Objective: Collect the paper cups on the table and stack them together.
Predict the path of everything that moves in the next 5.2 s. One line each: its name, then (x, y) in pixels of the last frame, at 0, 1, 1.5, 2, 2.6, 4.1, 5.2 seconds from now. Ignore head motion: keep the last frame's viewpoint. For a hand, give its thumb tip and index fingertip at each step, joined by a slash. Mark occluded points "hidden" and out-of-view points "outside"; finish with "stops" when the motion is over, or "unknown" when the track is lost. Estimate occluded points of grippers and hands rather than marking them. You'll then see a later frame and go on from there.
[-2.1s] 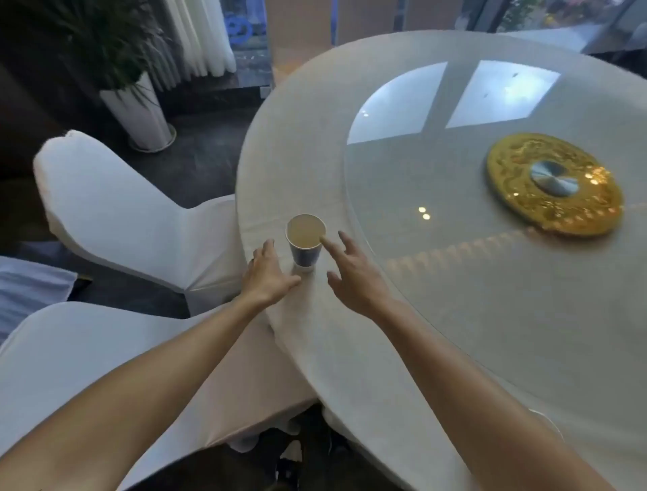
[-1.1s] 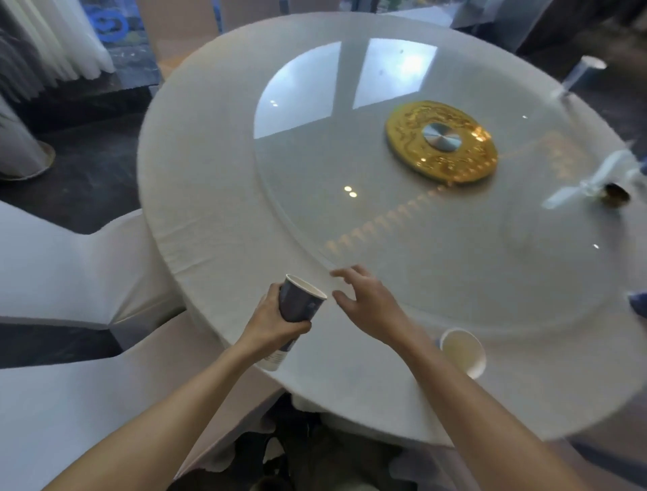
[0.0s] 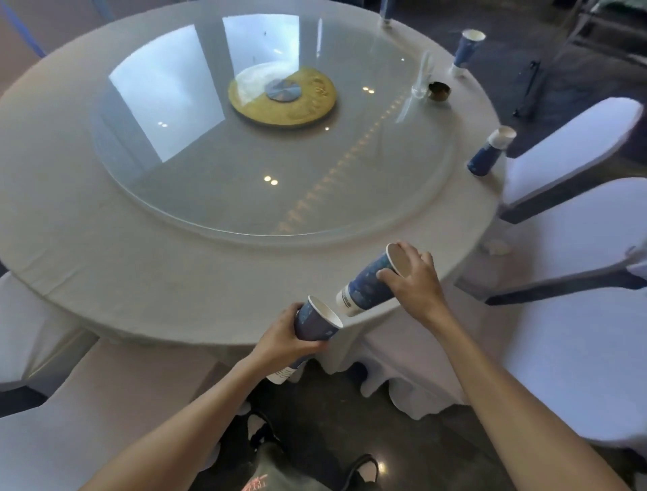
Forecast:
blue paper cup: (309, 330) (464, 347) (434, 340) (432, 342) (566, 312) (575, 243) (517, 254)
blue paper cup: (372, 281) (485, 334) (444, 329) (441, 331) (593, 298) (605, 227) (523, 242)
crumpled white tissue: hidden (456, 329) (456, 329) (498, 315) (578, 289) hidden hidden
crumpled white tissue: (495, 247) (495, 247) (495, 247) (495, 247) (495, 247) (495, 247) (512, 247)
left hand: (333, 348)/(318, 310) (472, 369)/(460, 333) (442, 357)/(425, 332) (441, 354)/(423, 332) (580, 335)/(557, 305) (595, 252)/(550, 244) (528, 256)/(501, 260)
right hand: (386, 275)/(400, 247) (466, 335)/(467, 323) (458, 330)/(461, 312) (454, 345)/(445, 334) (571, 291)/(566, 281) (595, 222)/(573, 203) (514, 253)/(491, 256)

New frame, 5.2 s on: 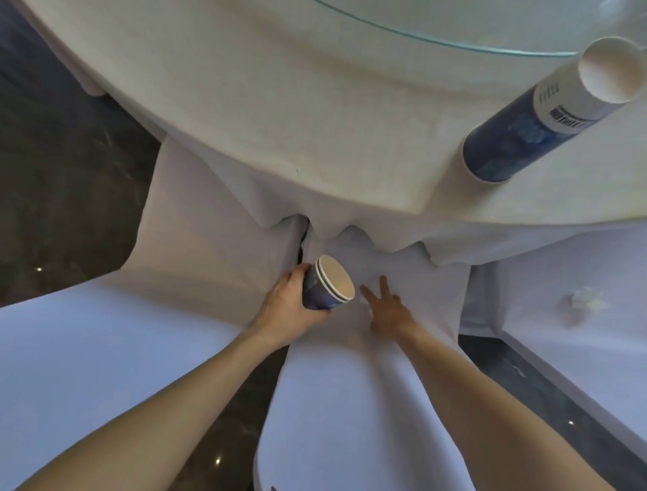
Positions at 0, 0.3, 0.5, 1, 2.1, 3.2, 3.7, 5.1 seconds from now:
blue paper cup: (321, 289) (328, 299) (341, 301) (369, 270) (436, 271) outside outside outside
blue paper cup: (331, 281) (338, 291) (352, 295) (384, 250) (456, 251) outside outside outside
blue paper cup: (546, 116) (546, 116) (546, 116) (546, 116) (546, 116) outside outside outside
crumpled white tissue: (377, 312) (376, 317) (400, 289) (406, 238) hidden hidden hidden hidden
left hand: (329, 314)/(313, 271) (338, 326)/(321, 276) (350, 337)/(333, 274) (392, 327)/(364, 239) (475, 325)/(422, 247) outside outside outside
right hand: (380, 327)/(367, 294) (387, 320)/(379, 310) (398, 279)/(408, 283) (400, 250)/(417, 287) (588, 137)/(558, 31) outside outside outside

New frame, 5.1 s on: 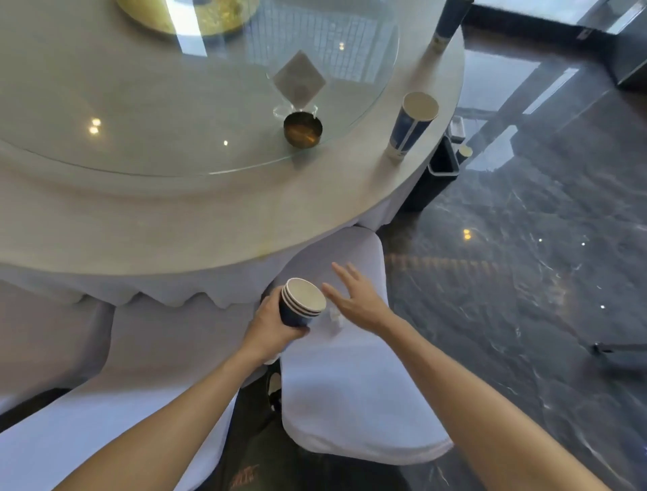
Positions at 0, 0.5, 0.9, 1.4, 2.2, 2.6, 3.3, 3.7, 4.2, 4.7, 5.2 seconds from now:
blue paper cup: (298, 305) (298, 308) (308, 312) (344, 300) (413, 294) (435, 299) (498, 246) (465, 213) (411, 145) (393, 133) (437, 49)
blue paper cup: (303, 298) (301, 304) (310, 307) (347, 295) (418, 284) (440, 291) (499, 234) (465, 204) (408, 135) (389, 122) (428, 29)
blue paper cup: (294, 313) (294, 317) (304, 320) (340, 309) (406, 304) (424, 305) (498, 260) (466, 226) (416, 164) (401, 151) (447, 63)
blue paper cup: (411, 125) (411, 125) (411, 125) (411, 125) (411, 125) (411, 125) (411, 125) (411, 125) (411, 125) (400, 126) (439, 132)
crumpled white tissue: (337, 317) (337, 317) (349, 302) (369, 278) hidden hidden (522, 239) (494, 198) hidden hidden hidden
left hand: (311, 334)/(295, 294) (306, 327)/(291, 299) (317, 330)/(300, 304) (356, 323)/(334, 290) (438, 315)/(403, 277) (461, 327)/(424, 281) (525, 260)/(484, 238) (491, 223)/(451, 207) (433, 152)/(395, 142) (415, 137)/(377, 131) (464, 41)/(410, 41)
right hand: (322, 286)/(335, 261) (332, 308)/(326, 281) (341, 339)/(331, 328) (372, 277)/(368, 277) (424, 318)/(423, 311) (441, 329)/(454, 335) (533, 252)/(520, 252) (501, 199)/(489, 205) (441, 121)/(434, 74) (408, 133)/(404, 93) (447, 124)/(438, 88)

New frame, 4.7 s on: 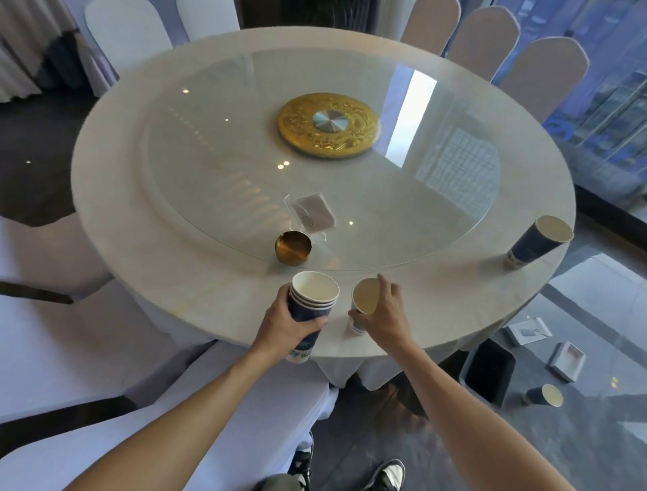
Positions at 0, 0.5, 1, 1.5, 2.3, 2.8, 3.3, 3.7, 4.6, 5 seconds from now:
blue paper cup: (311, 302) (376, 259) (475, 276) (552, 317) (525, 263) (506, 243) (545, 248) (609, 282) outside outside
blue paper cup: (314, 290) (361, 237) (436, 252) (496, 299) (482, 268) (471, 257) (509, 267) (561, 297) (619, 342) (614, 311)
blue paper cup: (306, 323) (378, 278) (476, 294) (550, 325) (522, 267) (503, 247) (542, 252) (605, 284) outside outside
blue paper cup: (365, 303) (401, 339) (459, 353) (526, 348) (500, 287) (485, 267) (519, 269) (575, 295) outside outside
blue paper cup: (538, 242) (538, 242) (538, 242) (538, 242) (538, 242) (530, 239) (589, 229) (644, 284) outside outside
left hand: (325, 321)/(302, 289) (400, 270)/(362, 236) (508, 294)/(460, 254) (554, 341)/(516, 297) (538, 287)/(513, 259) (519, 264)/(492, 242) (552, 269)/(532, 245) (618, 307)/(605, 280) outside outside
right hand: (350, 314)/(381, 277) (390, 336)/(422, 297) (451, 348)/(480, 306) (531, 340)/(565, 302) (573, 240)/(586, 216) (530, 241)/(536, 211) (609, 217)/(627, 199) outside outside outside

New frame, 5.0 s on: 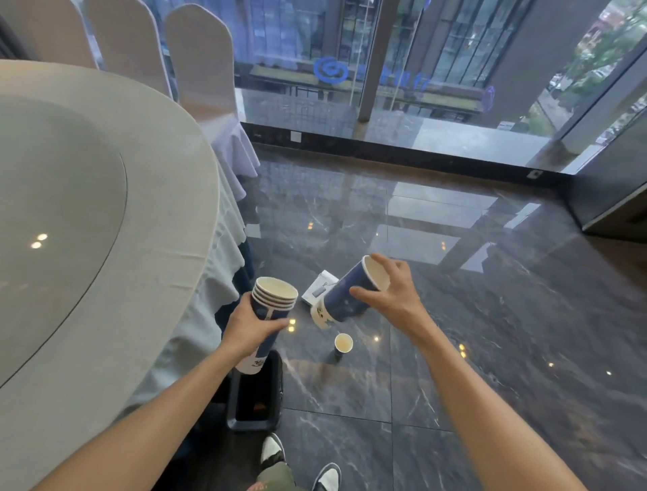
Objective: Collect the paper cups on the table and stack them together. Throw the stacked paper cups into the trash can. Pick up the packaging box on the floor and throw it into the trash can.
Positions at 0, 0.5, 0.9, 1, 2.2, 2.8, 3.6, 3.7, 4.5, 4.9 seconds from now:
blue paper cup: (273, 300) (262, 249) (263, 262) (268, 269) hidden hidden hidden hidden hidden hidden
blue paper cup: (275, 291) (272, 243) (280, 259) (286, 266) (265, 400) (257, 375) (257, 375) hidden hidden hidden
blue paper cup: (271, 307) (263, 257) (264, 269) (268, 277) hidden hidden hidden hidden hidden hidden
blue paper cup: (263, 331) (268, 282) (269, 289) (271, 295) hidden hidden hidden hidden hidden hidden
blue paper cup: (350, 292) (307, 346) (284, 343) (282, 341) hidden hidden hidden hidden hidden hidden
left hand: (291, 320)/(265, 296) (281, 269)/(253, 249) (278, 284)/(262, 263) (279, 295)/(267, 275) (245, 400)/(249, 398) (256, 381)/(255, 376) (353, 295)/(331, 281) (354, 290)/(332, 276) (338, 286)/(321, 274) (333, 295)/(318, 285)
right hand: (351, 295)/(368, 259) (294, 353)/(312, 295) (264, 337)/(296, 279) (260, 332)/(293, 276) (253, 397)/(255, 390) (279, 373)/(277, 371) (367, 295)/(369, 275) (369, 287)/(373, 266) (354, 285)/(363, 271) (348, 298)/(360, 286)

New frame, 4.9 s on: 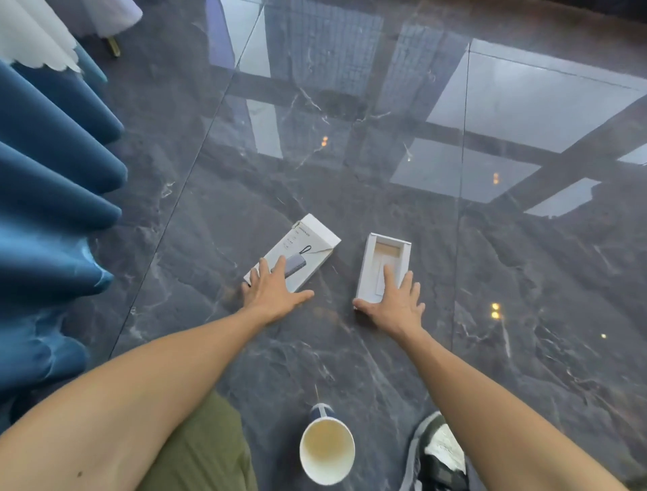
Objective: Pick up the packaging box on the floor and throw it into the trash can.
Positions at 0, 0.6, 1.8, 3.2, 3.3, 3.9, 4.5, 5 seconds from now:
white printed packaging box: (295, 257) (294, 280) (311, 274) (212, 352) (213, 351) outside hidden hidden
white open box tray: (383, 270) (387, 285) (344, 275) (257, 378) (252, 382) outside hidden hidden
blue paper cup: (327, 445) (327, 445) (327, 445) (334, 435) (324, 452) outside hidden hidden
left hand: (313, 289)/(280, 254) (292, 299)/(266, 276) (317, 266)/(307, 277) (245, 376)/(209, 373) (242, 376)/(207, 372) outside unknown
right hand: (354, 299)/(390, 265) (355, 302)/(410, 300) (356, 299)/(364, 313) (341, 452)/(351, 420) (347, 441)/(349, 422) outside unknown

